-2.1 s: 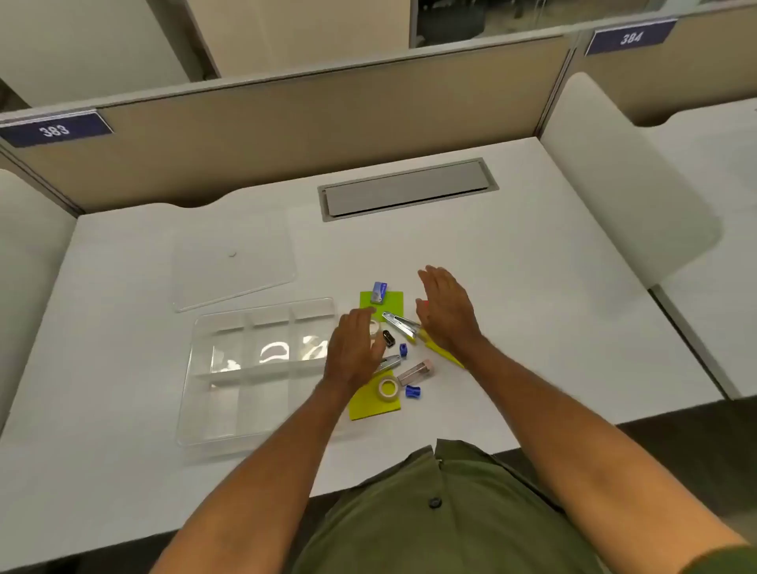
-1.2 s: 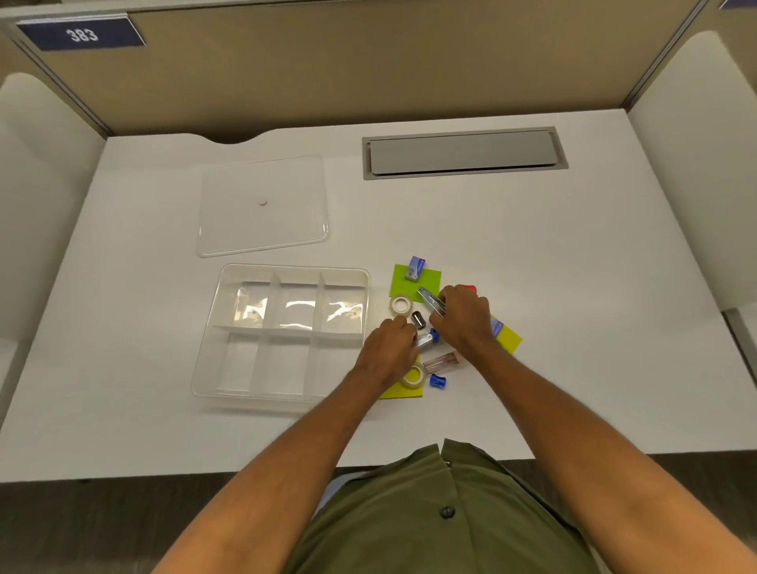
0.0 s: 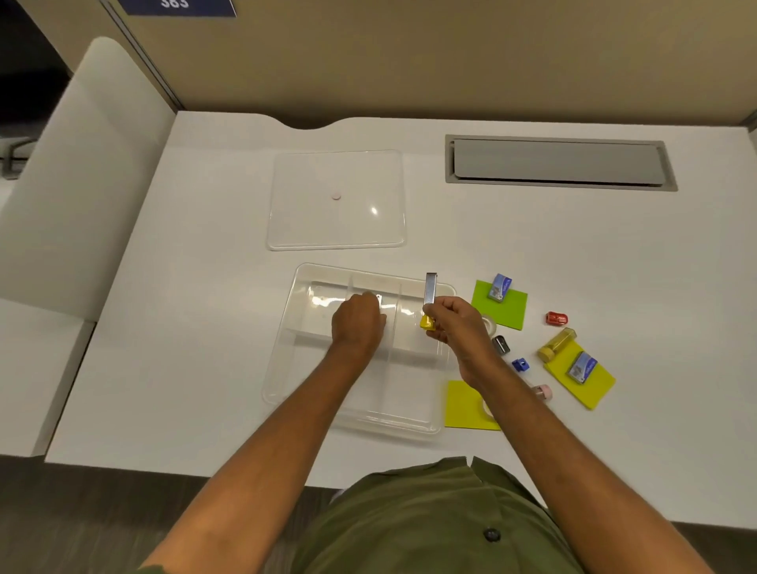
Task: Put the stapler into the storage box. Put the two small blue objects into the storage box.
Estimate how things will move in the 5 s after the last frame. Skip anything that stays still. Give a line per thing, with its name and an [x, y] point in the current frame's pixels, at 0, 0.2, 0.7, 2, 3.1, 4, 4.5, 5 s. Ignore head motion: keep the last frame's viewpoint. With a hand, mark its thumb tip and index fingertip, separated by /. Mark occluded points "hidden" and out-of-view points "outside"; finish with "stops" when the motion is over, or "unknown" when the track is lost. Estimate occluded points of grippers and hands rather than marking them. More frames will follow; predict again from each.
yellow and silver stapler: [429, 298] [405, 296] [358, 302] [357, 316] stops
small blue packet: [500, 288] [500, 288] [500, 288] [500, 288] [505, 289] [320, 371] [320, 378] [311, 379]
small blue packet: [582, 367] [582, 367] [582, 367] hidden [579, 353] [383, 346] [344, 361] hidden
left hand: [379, 313]/[371, 315] [359, 307]/[351, 294] [326, 326]/[297, 297] [489, 325]/[485, 291] [506, 305]/[508, 277] [308, 394]/[315, 361] [310, 391]/[314, 357] [270, 387]/[268, 366]
right hand: [424, 307]/[424, 307] [400, 304]/[406, 306] [352, 317]/[368, 315] [552, 347]/[551, 331] [566, 367]/[590, 345] [377, 368]/[382, 332] [342, 381]/[341, 347] [315, 393]/[312, 377]

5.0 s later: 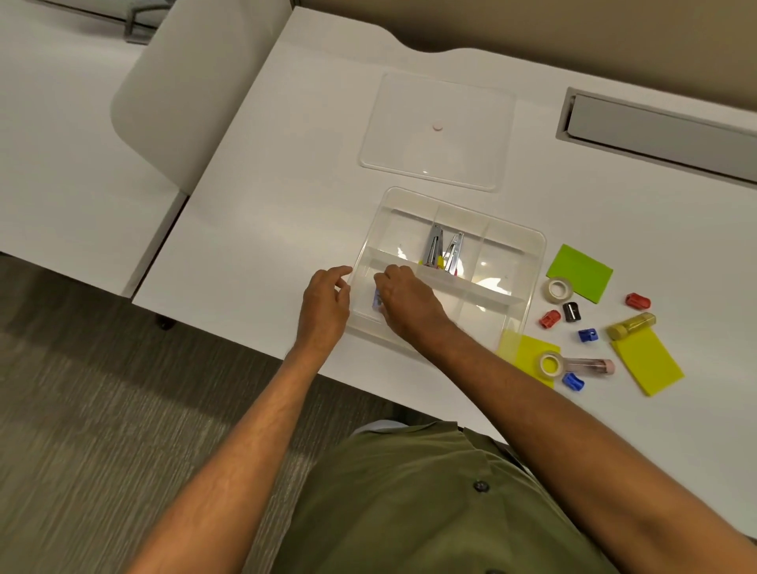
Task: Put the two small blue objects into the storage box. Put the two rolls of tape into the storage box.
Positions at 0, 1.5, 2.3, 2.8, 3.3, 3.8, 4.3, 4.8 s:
white tape roll: hidden hidden [584, 292] [604, 305] [583, 255] [417, 223] [412, 239] [410, 239]
white tape roll: [550, 365] [550, 362] [574, 341] [582, 344] [581, 318] [529, 240] [490, 233] [407, 224]
left hand: [347, 285]/[349, 265] [555, 292]/[575, 279] [572, 298]/[577, 282] [601, 311]/[616, 287] [582, 266]/[597, 241] [420, 235]/[422, 208] [414, 248]/[416, 224] [403, 251]/[377, 216]
right hand: [384, 304]/[384, 289] [544, 373]/[557, 348] [565, 345]/[582, 328] [573, 348]/[589, 333] [572, 327]/[590, 304] [521, 257]/[532, 225] [483, 247]/[490, 215] [409, 240]/[405, 211]

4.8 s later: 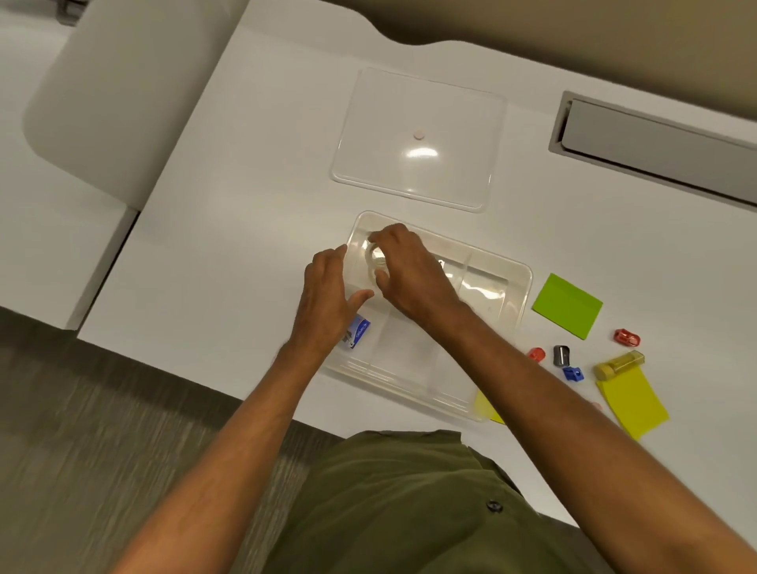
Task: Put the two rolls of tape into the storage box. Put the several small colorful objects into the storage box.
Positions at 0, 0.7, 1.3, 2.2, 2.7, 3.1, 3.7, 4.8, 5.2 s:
red pencil sharpener: [627, 337] [627, 337] [627, 337] [629, 338] [613, 333] [620, 333] [631, 429] [536, 379] [512, 365]
black pencil sharpener: [561, 355] [561, 355] [563, 357] [567, 359] [566, 360] [566, 361] [557, 357] [486, 380] [463, 387]
blue pencil sharpener: [572, 374] [572, 374] [572, 374] [652, 358] [627, 339] [636, 338] hidden [546, 385] hidden
blue pencil sharpener: hidden hidden [556, 426] [556, 426] [556, 426] [556, 426] [556, 426] [523, 374] [497, 362]
left hand: [373, 291]/[344, 250] [377, 294]/[348, 249] [527, 355]/[530, 313] [551, 356]/[570, 343] [563, 361]/[570, 353] [556, 362]/[568, 358] [561, 370]/[567, 352] [449, 384]/[461, 381] [449, 394]/[458, 377]
right hand: [379, 277]/[376, 245] [399, 268]/[402, 249] [578, 353]/[588, 334] [657, 358]/[654, 333] [633, 342]/[620, 326] [629, 343]/[631, 330] [618, 415]/[618, 421] [517, 387]/[528, 371] [498, 377]/[498, 360]

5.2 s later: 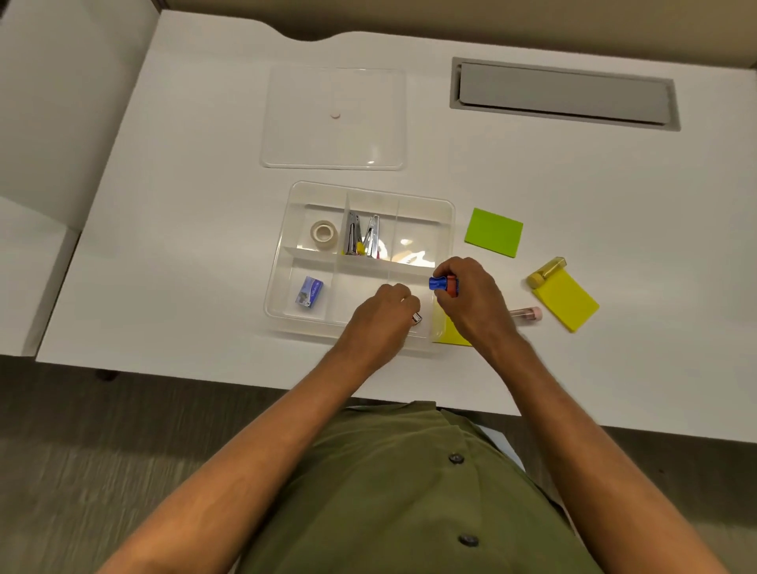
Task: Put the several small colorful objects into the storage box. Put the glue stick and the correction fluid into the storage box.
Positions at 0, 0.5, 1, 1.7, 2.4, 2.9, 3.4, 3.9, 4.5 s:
red pencil sharpener: [452, 285] [426, 293] [404, 300] stops
blue pencil sharpener: [438, 284] [407, 307] [390, 311] stops
clear tube with pink cap: [524, 315] [524, 315] [524, 315] [524, 315] [533, 305] [431, 265] [371, 276] [375, 288] hidden
yellow tube: [546, 272] [546, 272] [546, 272] [546, 272] [540, 276] [511, 251] [419, 265] [396, 276] [352, 303]
left hand: [403, 322]/[408, 306] [394, 326]/[357, 278] [396, 322]/[362, 277] [526, 332]/[521, 295] [525, 310]/[524, 297] [440, 271]/[435, 251] [375, 280]/[366, 255] [379, 294]/[367, 274] [337, 307]/[298, 260]
right hand: [440, 294]/[436, 279] [417, 316]/[408, 301] [415, 317]/[407, 292] [563, 297]/[567, 271] [545, 286]/[545, 273] [515, 263]/[515, 244] [424, 277]/[419, 256] [405, 283]/[398, 266] [368, 307]/[350, 293]

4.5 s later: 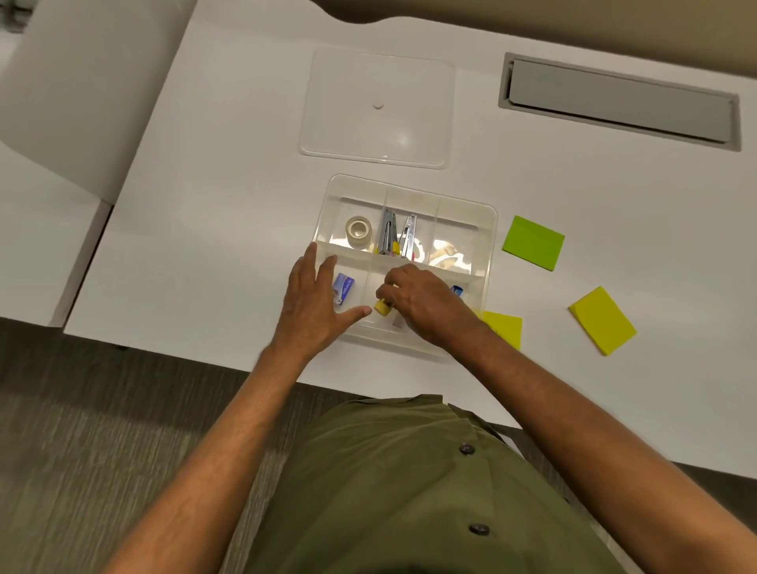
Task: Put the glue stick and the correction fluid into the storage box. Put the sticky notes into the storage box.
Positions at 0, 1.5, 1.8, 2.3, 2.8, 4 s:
yellow sticky note pad: [502, 329] [502, 329] [510, 336] [513, 339] [586, 299] [608, 283]
yellow sticky note pad: [602, 320] [599, 313] [602, 315] [606, 318] [598, 290] [611, 286]
green sticky note pad: [533, 243] [533, 243] [533, 243] [533, 243] [533, 243] [550, 248]
left hand: [371, 309]/[333, 256] [524, 361]/[537, 320] [493, 352]/[524, 312] [513, 348]/[517, 319] [563, 276]/[558, 272] [551, 234]/[549, 230]
right hand: [401, 310]/[383, 294] [587, 328]/[615, 299] [594, 339]/[628, 305] [597, 331]/[620, 314] [605, 294]/[592, 290] [608, 289]/[617, 284]

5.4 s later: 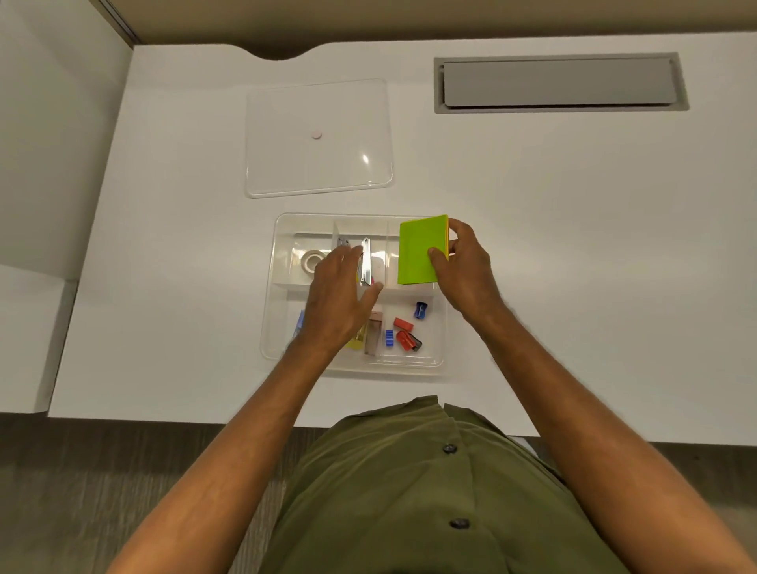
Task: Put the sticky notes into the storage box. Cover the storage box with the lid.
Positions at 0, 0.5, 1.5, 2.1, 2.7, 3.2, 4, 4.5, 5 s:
green sticky note pad: [422, 250] [404, 255] [401, 261] [408, 258] stops
clear plastic lid: [317, 136] [317, 136] [317, 136] [317, 136] [321, 139] [331, 111] [367, 218] [360, 277] [358, 286]
left hand: [378, 284]/[358, 249] [374, 310]/[346, 266] [363, 281]/[337, 241] [282, 166]/[248, 155] [264, 151]/[243, 152] [247, 158]/[246, 141] [246, 216]/[252, 198] [261, 267]/[265, 260] [266, 275]/[261, 262]
right hand: [436, 246]/[449, 220] [417, 256]/[423, 229] [399, 232]/[403, 218] [382, 169]/[401, 150] [400, 177]/[396, 164] [430, 158]/[429, 120] [461, 209]/[474, 185] [448, 263]/[457, 244] [445, 273]/[451, 256]

